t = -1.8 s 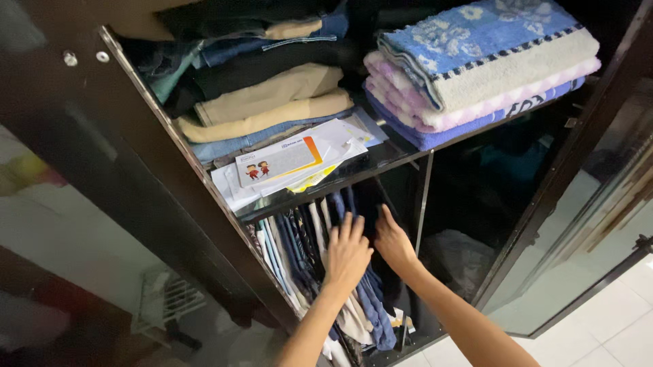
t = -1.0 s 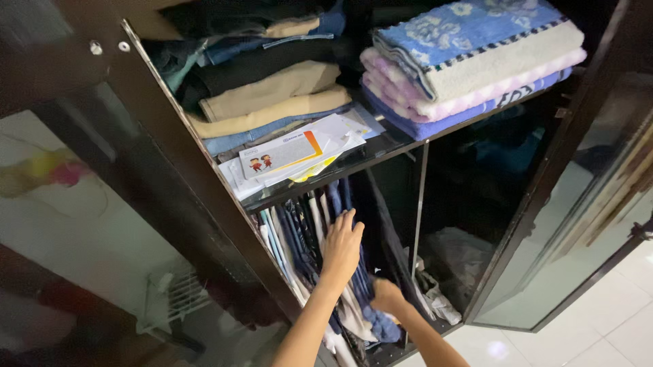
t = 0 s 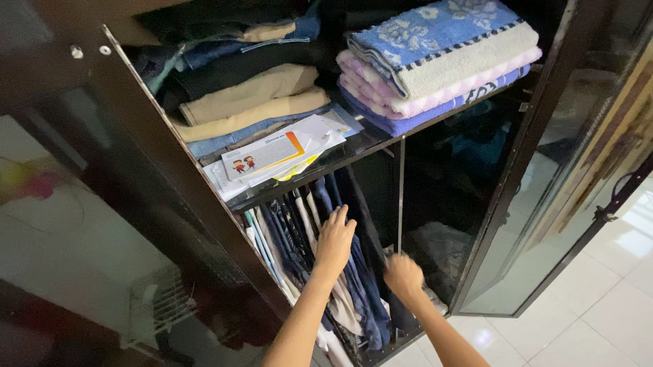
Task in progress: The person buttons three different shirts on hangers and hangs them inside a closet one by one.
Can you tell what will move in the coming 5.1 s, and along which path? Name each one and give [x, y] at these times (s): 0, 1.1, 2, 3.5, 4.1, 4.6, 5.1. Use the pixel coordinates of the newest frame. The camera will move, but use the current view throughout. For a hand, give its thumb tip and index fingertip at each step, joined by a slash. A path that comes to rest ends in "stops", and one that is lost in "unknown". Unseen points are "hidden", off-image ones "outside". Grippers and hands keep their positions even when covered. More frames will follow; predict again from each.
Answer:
black trousers on a hanger: [369, 245] [379, 257] [379, 257] hidden hidden hidden hidden
left hand: [349, 228]/[351, 222] [365, 246]/[365, 215] outside unknown
right hand: [390, 269]/[395, 268] [394, 213]/[385, 180] unknown

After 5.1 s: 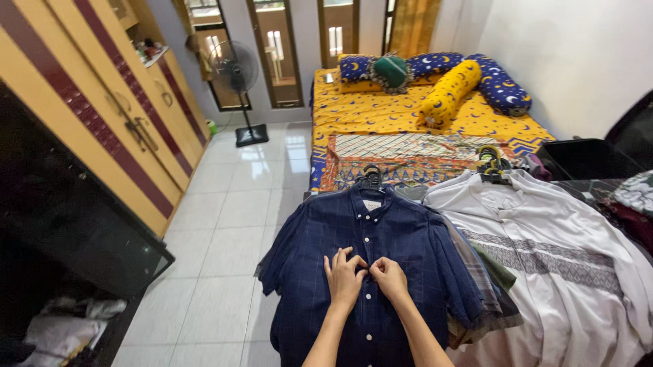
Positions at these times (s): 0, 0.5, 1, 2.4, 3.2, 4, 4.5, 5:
left hand: [367, 273]/[364, 267] [370, 272]/[368, 268] [367, 272]/[367, 270] [359, 310]/[361, 292] [365, 312]/[361, 306] [353, 312]/[352, 300] [360, 351]/[362, 340] [367, 354]/[365, 352]
right hand: [372, 267]/[374, 271] [372, 268]/[371, 269] [373, 267]/[373, 272] [370, 305]/[375, 304] [374, 298]/[372, 301] [375, 303]/[377, 303] [369, 349]/[377, 350] [374, 351]/[377, 355]

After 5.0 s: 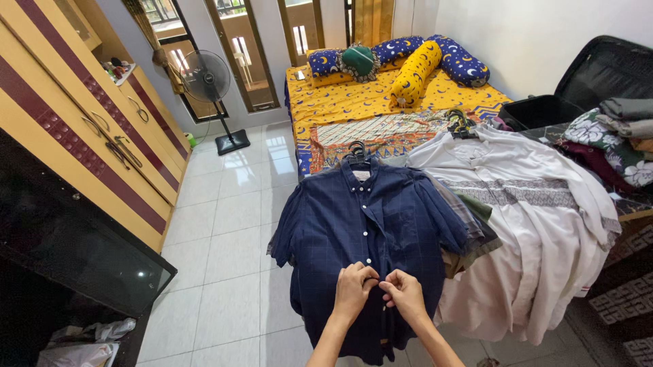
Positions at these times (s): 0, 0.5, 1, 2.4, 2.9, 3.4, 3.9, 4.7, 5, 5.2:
left hand: [377, 279]/[375, 278] [379, 266]/[375, 266] [379, 260]/[377, 259] [347, 252]/[345, 251] [365, 268]/[369, 265] [368, 276]/[367, 268] [374, 275]/[371, 274] [369, 271]/[367, 269] stops
right hand: [382, 282]/[385, 285] [388, 265]/[388, 268] [385, 256]/[387, 259] [390, 254]/[391, 262] [368, 281]/[378, 282] [377, 275]/[377, 275] [378, 270]/[379, 270] [375, 269]/[373, 266] stops

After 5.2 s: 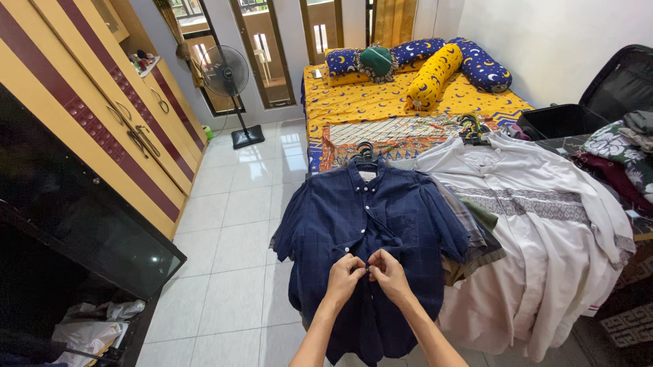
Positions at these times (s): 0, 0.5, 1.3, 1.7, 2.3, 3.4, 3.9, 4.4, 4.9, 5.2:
left hand: [364, 269]/[363, 268] [364, 263]/[363, 262] [363, 261]/[363, 263] [319, 233]/[320, 235] [309, 211]/[299, 199] [346, 164]/[340, 159] [375, 168]/[370, 167] [370, 167]/[364, 168] [374, 176]/[367, 170] [373, 177]/[366, 173]
right hand: [371, 266]/[371, 263] [374, 263]/[380, 260] [370, 264]/[379, 260] [397, 231]/[402, 229] [385, 192]/[391, 183] [388, 164]/[393, 158] [384, 151]/[372, 146] [380, 153]/[378, 154] [374, 170]/[372, 168] [383, 173]/[378, 168]

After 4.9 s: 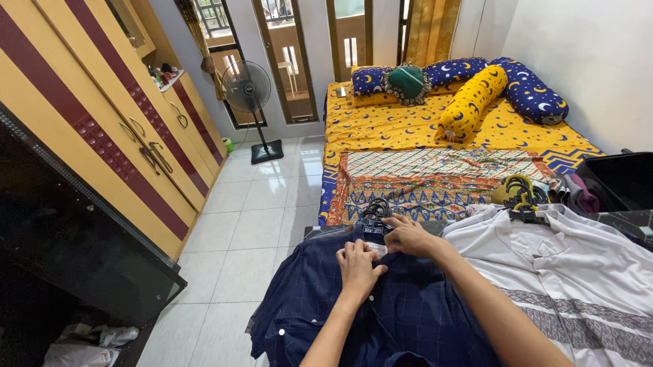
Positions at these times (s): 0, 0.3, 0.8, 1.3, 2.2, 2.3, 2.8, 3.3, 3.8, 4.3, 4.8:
navy button-up shirt on a black hanger: [377, 318] [377, 318] [377, 318] [377, 318] outside outside outside outside outside outside outside
left hand: [386, 271]/[377, 260] [385, 271]/[376, 263] [337, 241]/[331, 233] [319, 250]/[308, 242] outside outside outside outside outside outside outside
right hand: [388, 254]/[386, 250] [399, 262]/[394, 253] [400, 248]/[408, 233] [386, 238]/[385, 220] outside [13, 226]/outside [168, 302]/[174, 285] [213, 254]/[215, 246] [184, 279]/[178, 269] [146, 259]/[157, 260] outside

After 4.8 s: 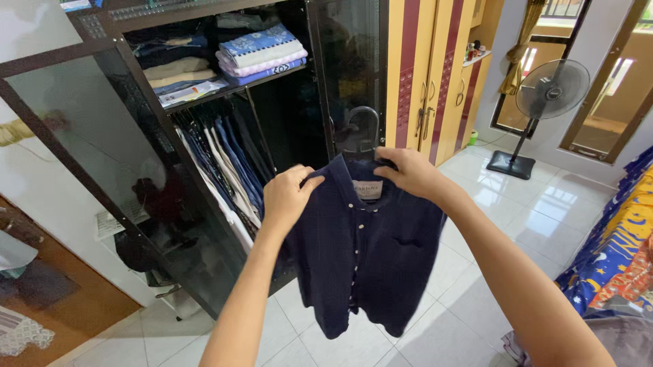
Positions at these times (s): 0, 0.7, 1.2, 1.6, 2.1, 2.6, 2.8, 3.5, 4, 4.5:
navy button-up shirt on a black hanger: [365, 245] [407, 242] [429, 243] [419, 239] [398, 244] [384, 231] [374, 226] [350, 229] [319, 197] [309, 181]
left hand: [323, 176]/[317, 170] [329, 223]/[322, 217] [345, 225]/[344, 232] [337, 217]/[333, 212] [351, 208]/[353, 204] [355, 205]/[349, 185] [354, 199]/[344, 183] [257, 195]/[236, 179] [242, 183]/[227, 168] [249, 167]/[239, 150]
right hand: [376, 174]/[378, 157] [417, 158]/[416, 147] [475, 159]/[476, 149] [469, 162]/[473, 159] [412, 154]/[412, 151] [364, 161]/[371, 159] [358, 159]/[363, 157] [333, 167]/[337, 163] [317, 165]/[317, 159] [313, 155]/[312, 150]

